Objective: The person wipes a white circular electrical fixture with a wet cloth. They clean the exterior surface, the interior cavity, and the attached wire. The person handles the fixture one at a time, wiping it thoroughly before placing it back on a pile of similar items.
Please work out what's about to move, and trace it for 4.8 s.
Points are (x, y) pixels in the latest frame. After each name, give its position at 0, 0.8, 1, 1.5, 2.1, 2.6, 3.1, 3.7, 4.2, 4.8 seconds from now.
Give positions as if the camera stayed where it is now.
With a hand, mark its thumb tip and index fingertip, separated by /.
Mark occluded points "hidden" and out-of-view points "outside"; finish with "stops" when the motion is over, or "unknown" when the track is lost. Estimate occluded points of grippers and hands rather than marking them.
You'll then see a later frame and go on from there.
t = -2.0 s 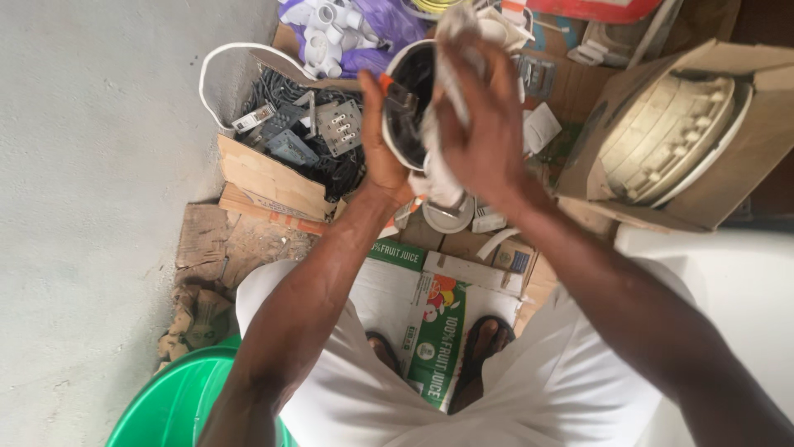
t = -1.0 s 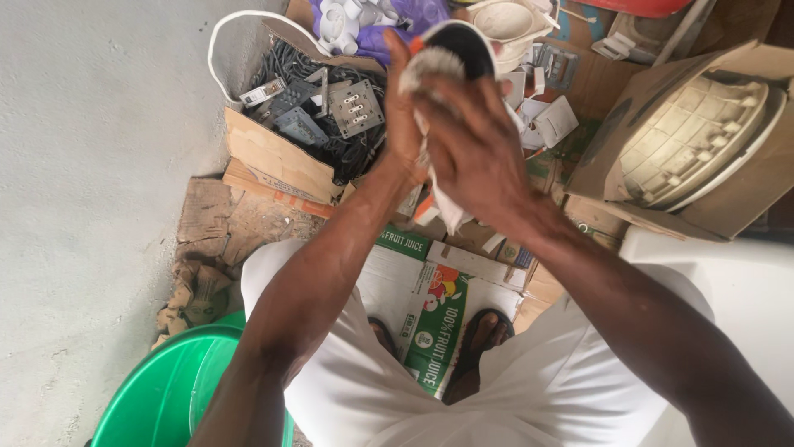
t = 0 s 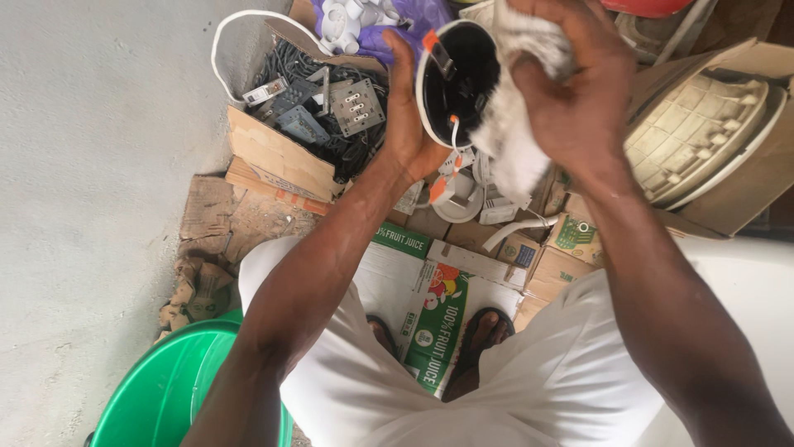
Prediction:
round black-backed light fixture with white rim, orange clips and wire: (459, 84) (403, 48) (403, 54) (432, 64) (442, 98) (426, 63) (363, 22) (402, 34) (450, 40) (462, 83)
dirty white cloth: (519, 106) (444, 131) (443, 173) (463, 139) (466, 98) (451, 128) (508, 102) (553, 83) (524, 119) (531, 82)
left hand: (385, 44)/(476, 45) (327, 23)/(405, 4) (326, 25)/(407, 2) (386, 35)/(440, 20) (405, 57)/(461, 53) (351, 38)/(443, 28) (269, 2)/outside (318, 8)/outside (437, 37)/outside (475, 75)/(444, 16)
right hand: (523, 58)/(519, 8) (454, 106)/(434, 68) (446, 124)/(429, 88) (477, 102)/(471, 62) (466, 92)/(453, 60) (452, 112)/(438, 93) (536, 64)/(523, 27) (540, 47)/(549, 5) (508, 66)/(517, 46) (516, 66)/(531, 38)

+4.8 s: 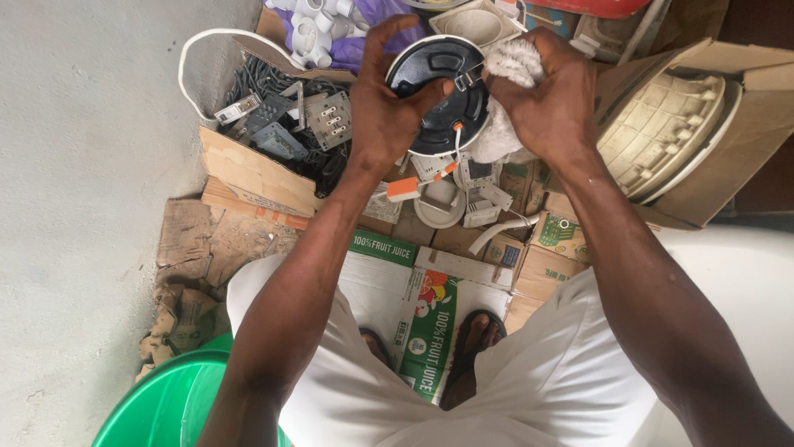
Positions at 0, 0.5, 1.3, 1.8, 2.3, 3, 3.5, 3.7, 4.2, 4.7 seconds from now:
round black-backed light fixture with white rim, orange clips and wire: (439, 96) (429, 92) (433, 114) (425, 123) (423, 127) (444, 116) (450, 113) (445, 121) (452, 114) (445, 102)
dirty white cloth: (506, 93) (486, 104) (480, 118) (472, 126) (474, 141) (505, 135) (503, 145) (494, 148) (497, 143) (505, 127)
left hand: (451, 88)/(418, 32) (436, 81)/(433, 62) (436, 107)/(446, 98) (455, 95)/(436, 106) (440, 93)/(417, 111) (449, 104)/(416, 95) (451, 96)/(439, 100) (457, 89)/(419, 110) (457, 87)/(416, 75) (457, 98)/(420, 61)
right hand: (491, 77)/(504, 50) (470, 77)/(482, 58) (476, 95)/(483, 77) (467, 115)/(469, 91) (455, 123)/(454, 92) (481, 97)/(476, 62) (497, 108)/(478, 89) (484, 108)/(469, 93) (490, 104)/(472, 80) (481, 93)/(496, 55)

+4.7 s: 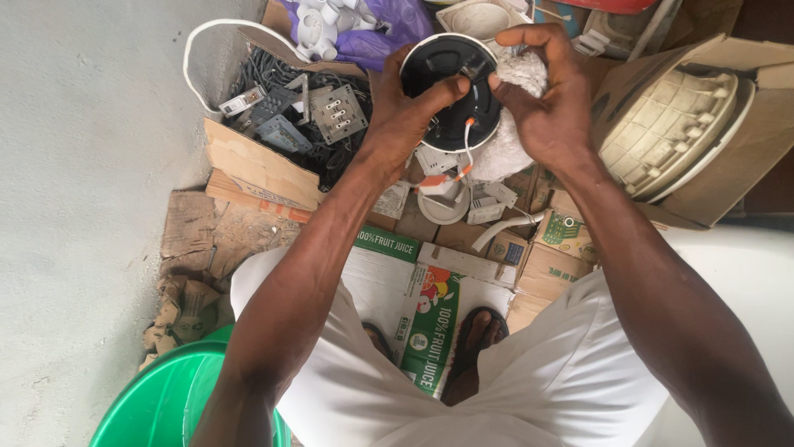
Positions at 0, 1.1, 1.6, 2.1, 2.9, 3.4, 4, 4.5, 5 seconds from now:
round black-backed light fixture with white rim, orange clips and wire: (450, 92) (437, 105) (443, 105) (453, 104) (449, 91) (444, 90) (444, 88) (436, 98) (405, 61)
dirty white cloth: (511, 118) (481, 105) (488, 111) (500, 105) (505, 113) (487, 110) (492, 115) (487, 126) (526, 128)
left hand: (462, 88)/(424, 50) (466, 94)/(422, 59) (475, 102)/(435, 64) (482, 101)/(443, 73) (472, 89)/(426, 55) (475, 89)/(431, 55) (476, 84)/(432, 55) (442, 61)/(415, 58) (376, 32)/(394, 32)
right hand: (487, 83)/(503, 43) (464, 88)/(463, 55) (483, 89)/(481, 59) (489, 63)/(504, 49) (507, 50)/(492, 34) (490, 67)/(486, 38) (501, 66)/(494, 41) (510, 67)/(489, 44) (484, 90)/(486, 73)

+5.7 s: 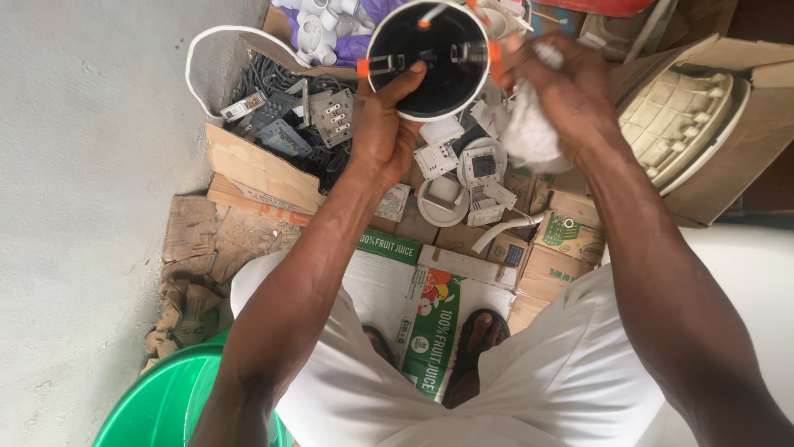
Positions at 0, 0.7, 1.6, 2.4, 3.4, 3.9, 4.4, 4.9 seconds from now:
round black-backed light fixture with white rim, orange clips and wire: (429, 60) (442, 91) (440, 81) (440, 97) (442, 91) stops
dirty white cloth: (531, 114) (482, 107) (517, 126) (487, 109) (489, 114) (486, 112) (485, 115) (489, 109)
left hand: (421, 69)/(419, 53) (432, 53)/(409, 59) (443, 68)/(412, 60) (472, 96)/(420, 73) (474, 91)/(421, 65) (474, 88)/(420, 60) (477, 89)/(417, 68) (475, 86)/(412, 68)
right hand: (511, 51)/(515, 55) (462, 108)/(462, 79) (510, 70)/(511, 44) (473, 71)/(488, 57) (489, 75)/(489, 54) (485, 73)/(484, 54) (496, 79)/(489, 67) (501, 78)/(496, 55)

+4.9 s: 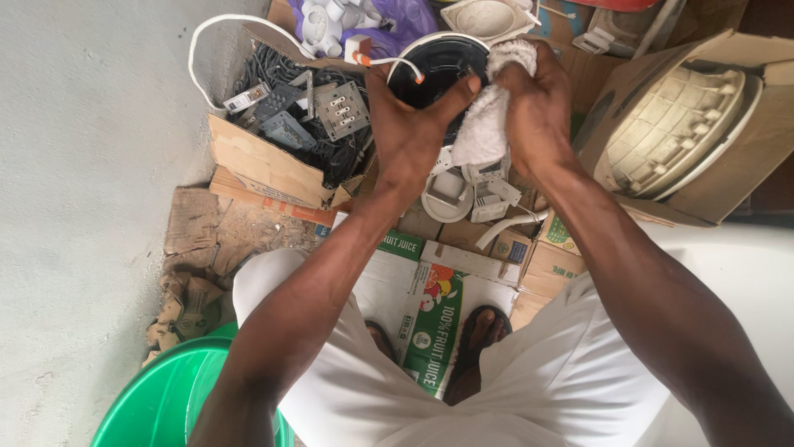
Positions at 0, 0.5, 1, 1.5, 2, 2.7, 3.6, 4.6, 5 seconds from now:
round black-backed light fixture with white rim, orange clips and wire: (439, 82) (436, 93) (432, 60) (402, 44) (354, 18) (346, 15) (374, 39) (412, 2) (437, 108)
dirty white cloth: (490, 106) (479, 113) (503, 64) (453, 50) (367, 75) (379, 43) (563, 45) (598, 57) (456, 122)
left hand: (476, 82)/(412, 64) (440, 61)/(416, 67) (413, 57)/(437, 49) (353, 21)/(408, 6) (268, 6)/outside (277, 9)/outside (404, 78)/outside (412, 20)/outside (464, 50)/(458, 49)
right hand: (503, 74)/(498, 50) (493, 83)/(482, 57) (498, 27)/outside (461, 6)/outside (384, 66)/(357, 30) outside outside (656, 16)/outside (465, 116)/(481, 65)

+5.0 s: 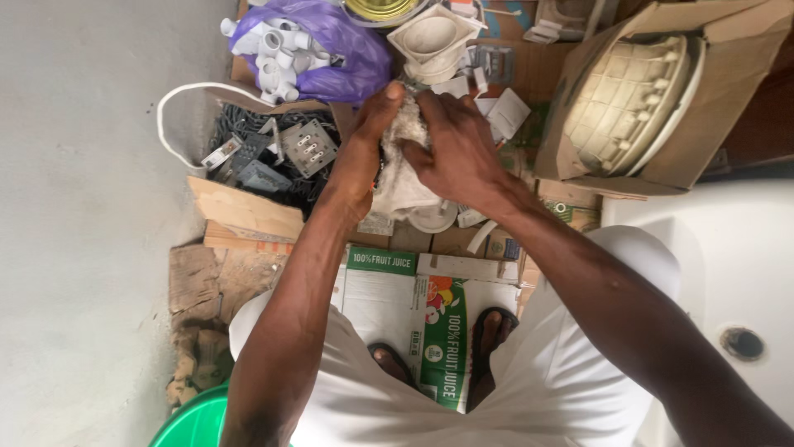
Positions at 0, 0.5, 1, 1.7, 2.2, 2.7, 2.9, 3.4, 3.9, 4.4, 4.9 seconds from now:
round black-backed light fixture with white rim, orange clips and wire: (382, 147) (379, 108) (348, 111) (341, 110) (275, 77) (356, 104) (363, 124) (415, 172) (369, 128) (413, 203) (360, 197)
dirty white cloth: (404, 155) (410, 145) (498, 75) (496, 75) (581, 33) (438, 117) (488, 127) (496, 159) (572, 73) (435, 130) (577, 32)
left hand: (392, 94)/(394, 84) (394, 111)/(369, 74) (331, 71)/(345, 70) (302, 76)/(348, 68) (193, 71)/(266, 33) (269, 75)/(346, 56) (318, 78)/(339, 62) (433, 134)/(432, 81) (372, 103)/(369, 97) (398, 123)/(398, 109) (367, 96)/(354, 80)
right hand: (412, 148)/(416, 98) (431, 149)/(423, 113) (506, 70)/(511, 36) (539, 28)/(554, 13) outside (417, 147)/(415, 104) (478, 95)/(474, 97) (451, 87)/(450, 122) (635, 12)/outside (414, 140)/(417, 103) outside

